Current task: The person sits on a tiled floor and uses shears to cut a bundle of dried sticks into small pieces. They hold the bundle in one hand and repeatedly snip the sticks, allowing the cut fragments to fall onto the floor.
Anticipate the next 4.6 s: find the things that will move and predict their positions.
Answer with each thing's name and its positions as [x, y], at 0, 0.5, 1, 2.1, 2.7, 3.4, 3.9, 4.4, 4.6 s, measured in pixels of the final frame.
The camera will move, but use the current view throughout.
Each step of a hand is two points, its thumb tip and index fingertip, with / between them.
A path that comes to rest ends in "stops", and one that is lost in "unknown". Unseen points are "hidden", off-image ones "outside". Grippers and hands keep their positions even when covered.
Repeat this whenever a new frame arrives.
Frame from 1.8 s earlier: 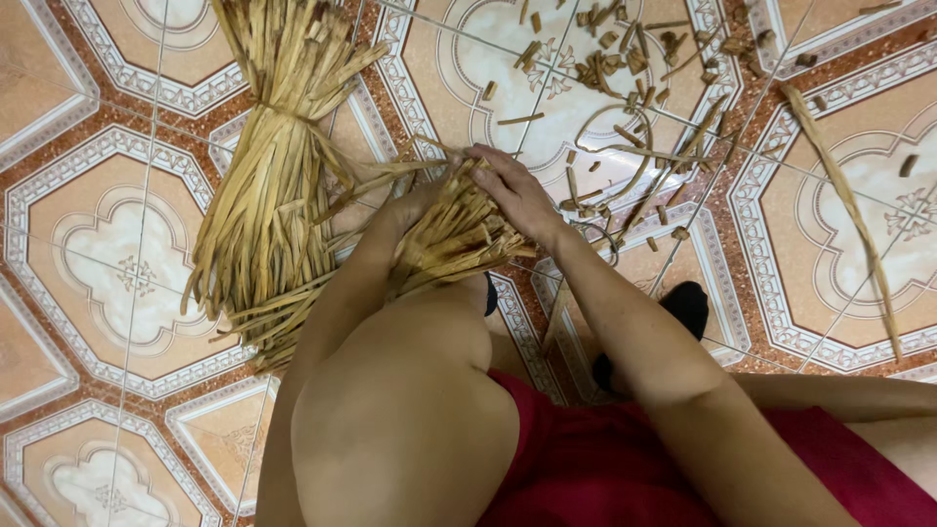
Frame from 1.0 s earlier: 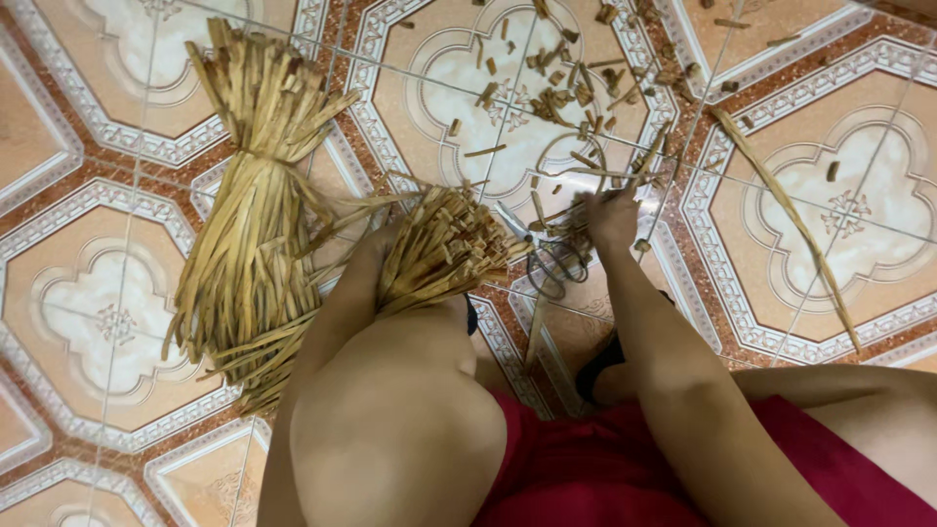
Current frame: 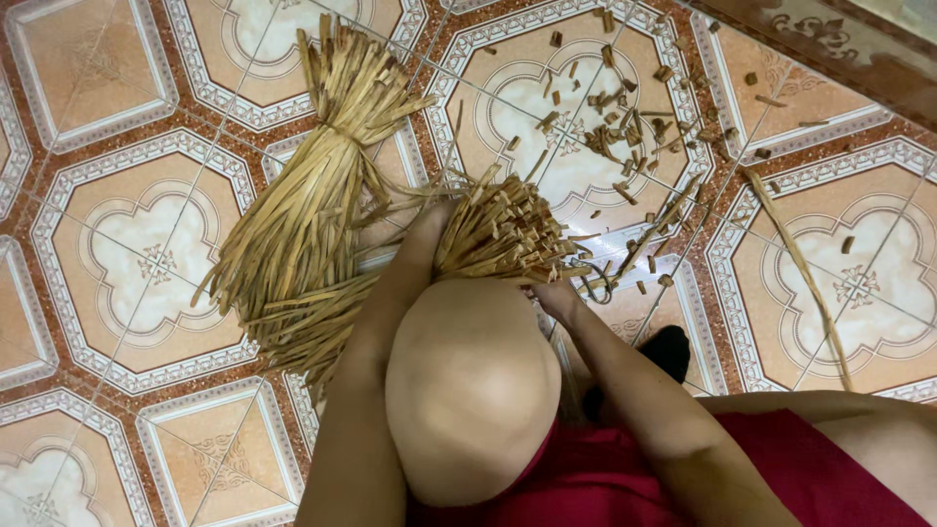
thick bundle of dried stalks with trimmed ends: [436, 263] [445, 244] [433, 121] [589, 206] [587, 217] [575, 223] [582, 224] [591, 230] [588, 231]
thin dried tying strand: [568, 192] [534, 106] outside [719, 246] [732, 287] [748, 295] [749, 286] [787, 278] [792, 271]
left hand: [467, 175]/[471, 180] [471, 140]/[473, 140] outside [782, 287]/[814, 166] [714, 307]/[814, 184] [705, 298]/[789, 199] [715, 308]/[795, 201] [718, 292]/[809, 210] [755, 241]/[792, 220]
right hand: [512, 274]/[509, 258] [474, 263]/[468, 238] [585, 76]/[554, 94] [732, 279]/[701, 285] [708, 319]/[689, 312] [735, 311]/[749, 303] [741, 308]/[765, 293] [780, 311]/[795, 290] [782, 302]/[797, 291]

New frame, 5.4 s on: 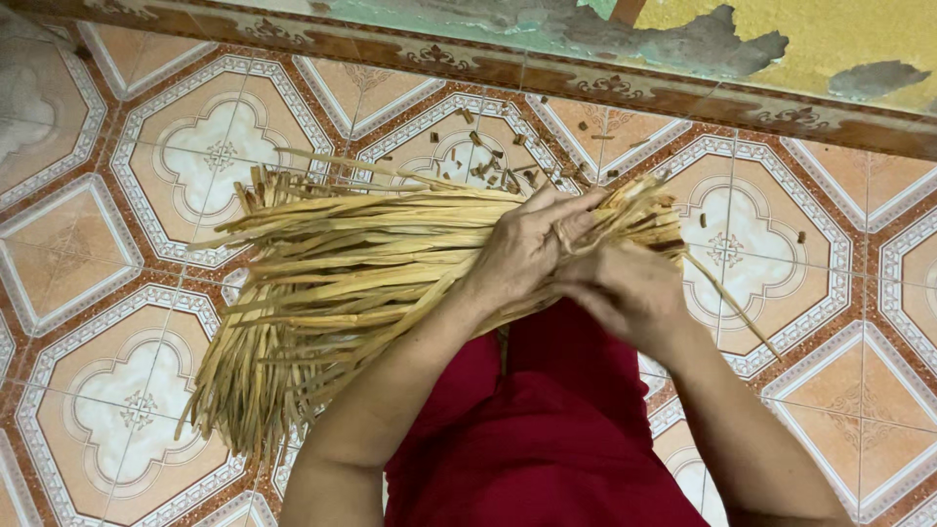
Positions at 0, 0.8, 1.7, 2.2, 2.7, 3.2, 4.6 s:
thick bundle of dried stalks with trimmed ends: [447, 252] [443, 256] [446, 254] [451, 260] [449, 257] [449, 256] [448, 285]
thin dried tying strand: hidden [570, 229] [559, 249] [574, 244] [573, 244] [564, 236] [575, 274]
left hand: [583, 224]/[597, 198] [572, 235]/[585, 205] [568, 223]/[568, 219] [581, 237]/[588, 200] [590, 213]/[592, 202] [579, 207]/[594, 202] [598, 295]/[577, 242]
right hand: [559, 288]/[569, 277] [580, 223]/[586, 203] [599, 249]/[611, 237] [595, 325]/[617, 299] [595, 361]/[606, 350] [573, 290]/[569, 275] [584, 266]/[572, 250]

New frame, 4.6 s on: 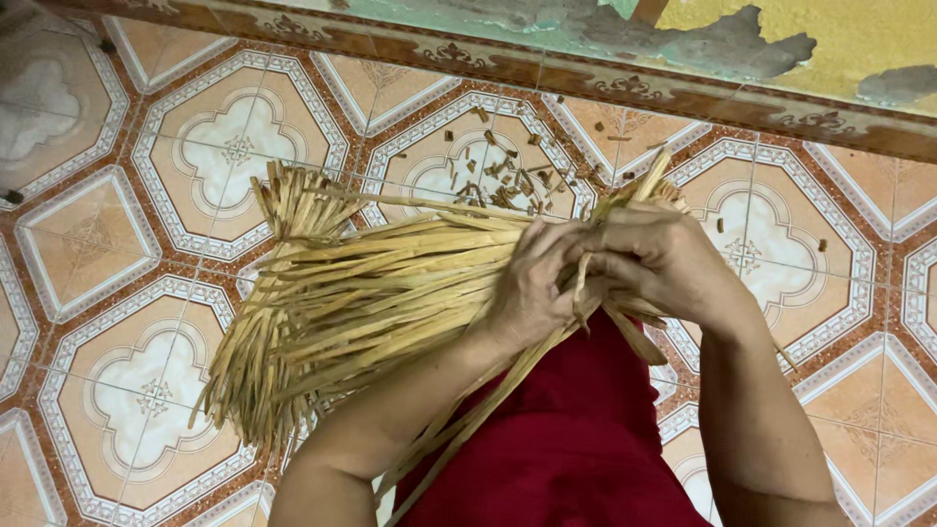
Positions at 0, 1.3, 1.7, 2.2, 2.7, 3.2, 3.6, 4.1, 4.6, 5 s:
thick bundle of dried stalks with trimmed ends: [454, 281] [457, 264] [455, 261] [452, 271] [450, 276] [449, 270] [450, 277] [456, 272] [451, 273] [454, 280]
thin dried tying strand: [583, 271] [597, 257] [591, 248] [579, 247] [568, 255] [601, 252] [588, 243] [601, 254] [581, 263] [589, 271]
left hand: [607, 293]/[586, 238] [584, 259]/[573, 226] [577, 260]/[586, 243] [587, 259]/[583, 260] [584, 263]/[581, 253] [592, 275]/[587, 270] [595, 275]/[584, 268] [585, 283]/[583, 276] [575, 266]/[567, 252] [583, 267]/[582, 260]
right hand: [592, 263]/[580, 247] [601, 253]/[592, 243] [593, 251]/[587, 237] [631, 216]/[624, 199] [616, 248]/[591, 234] [608, 273]/[626, 296] [600, 242]/[608, 223] [600, 302]/[592, 293] [588, 254]/[601, 237] [596, 265]/[611, 248]

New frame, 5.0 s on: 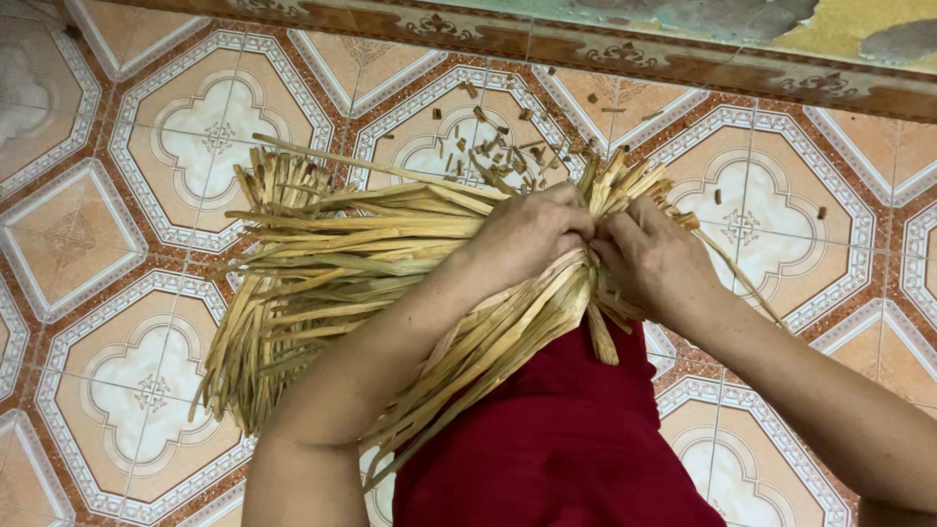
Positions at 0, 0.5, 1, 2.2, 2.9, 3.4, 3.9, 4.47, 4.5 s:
thick bundle of dried stalks with trimmed ends: [454, 266] [456, 269] [455, 265] [511, 262] [514, 233] [557, 218] [539, 264] [546, 278] [546, 279]
left hand: [585, 249]/[584, 241] [583, 239]/[588, 227] [584, 234]/[572, 226] [644, 199]/[636, 124] [587, 232]/[628, 30] [575, 208]/[593, 73] [543, 291]/[547, 178] [597, 271]/[585, 174] [599, 268]/[586, 175]
right hand: [598, 246]/[613, 228] [593, 259]/[607, 241] [589, 249]/[599, 242] [663, 292]/[636, 226] [625, 153]/[632, 62] [602, 176]/[675, 58] [565, 285]/[608, 88] [551, 253]/[568, 187] [553, 247]/[573, 189]

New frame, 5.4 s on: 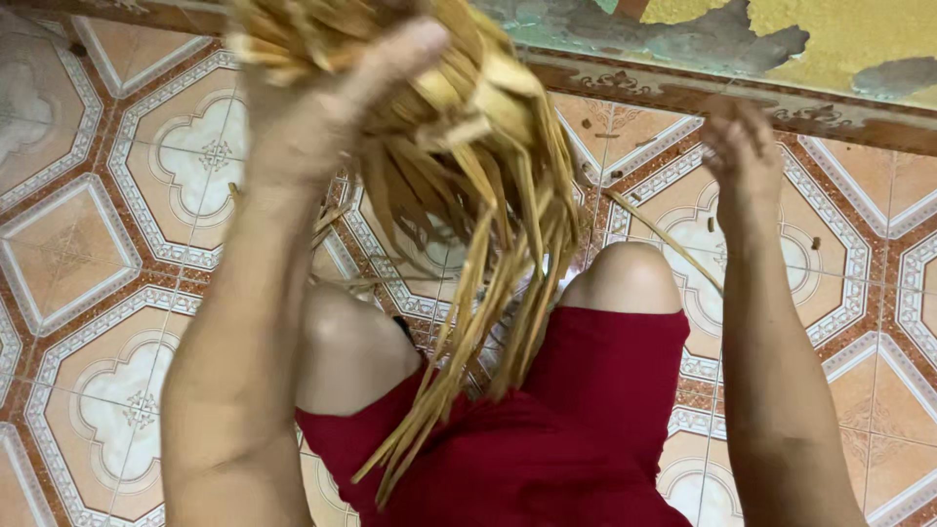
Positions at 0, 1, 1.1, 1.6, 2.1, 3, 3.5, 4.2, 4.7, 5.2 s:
thick bundle of dried stalks with trimmed ends: [447, 139] [480, 282] [498, 300] [532, 280] [522, 268] [499, 247] [517, 261] [535, 289] [540, 319] [541, 316]
long wide dried stalk: [695, 266] [683, 215] [660, 209] [435, 243] [421, 252] [428, 327] [463, 300] [493, 320] [490, 293] [467, 289]
thin dried tying strand: [461, 132] [493, 341] [506, 358] [530, 349] [518, 334] hidden hidden hidden hidden hidden
left hand: [416, 53]/outside [514, 294]/[490, 224] [530, 324]/[516, 247] [567, 314]/[531, 192] [538, 297]/[465, 197] [490, 322]/[469, 327] [477, 309]/[486, 293] [423, 286]/[452, 317] [443, 318]/[422, 374] [431, 228]/[450, 273]
right hand: [732, 121]/[739, 102] [663, 192]/[666, 194] [645, 163]/[649, 149] [562, 216]/[538, 194] [661, 349]/[646, 334] [491, 294]/[465, 267] [505, 333]/[489, 308] [600, 418]/[573, 406] [667, 402]/[635, 418] [674, 380]/[643, 404]

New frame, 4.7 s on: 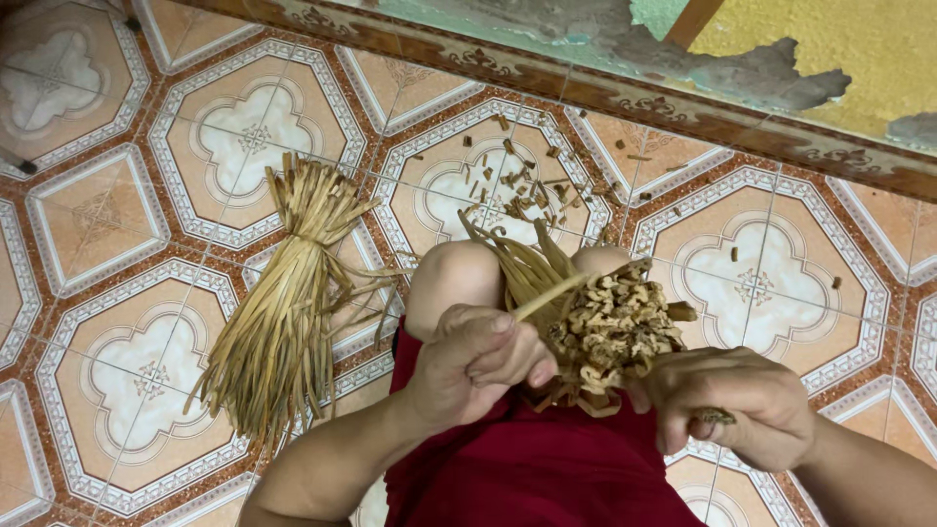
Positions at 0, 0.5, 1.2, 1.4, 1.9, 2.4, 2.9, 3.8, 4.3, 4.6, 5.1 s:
thick bundle of dried stalks with trimmed ends: [593, 329] [585, 326] [571, 349] [567, 360] [553, 360] [561, 355] [561, 358] [566, 357] [553, 366] [542, 372] [559, 328]
long wide dried stalk: [549, 297] [520, 291] [542, 312] [536, 310] [612, 315] [619, 310] [617, 321] [626, 329] [601, 332] [591, 344] hidden
left hand: [498, 317]/[466, 370] [485, 226]/[499, 272] [541, 274]/[565, 295] [552, 275]/[577, 268] [601, 331]/[610, 339] [623, 311]/[604, 332] [605, 315]/[620, 317] [620, 314]/[621, 308] [594, 330]/[575, 315] [571, 332]/[553, 322] [507, 348]/[546, 273]
right hand: [718, 426]/[676, 438] [712, 405]/[675, 425] [639, 281]/[617, 285] [603, 292]/[587, 281] [609, 306]/[606, 291] [636, 325]/[637, 312] [624, 333]/[631, 319] [623, 313]/[610, 303] [613, 344]/[609, 340] [608, 370]/[604, 363] [562, 378]/[575, 281]

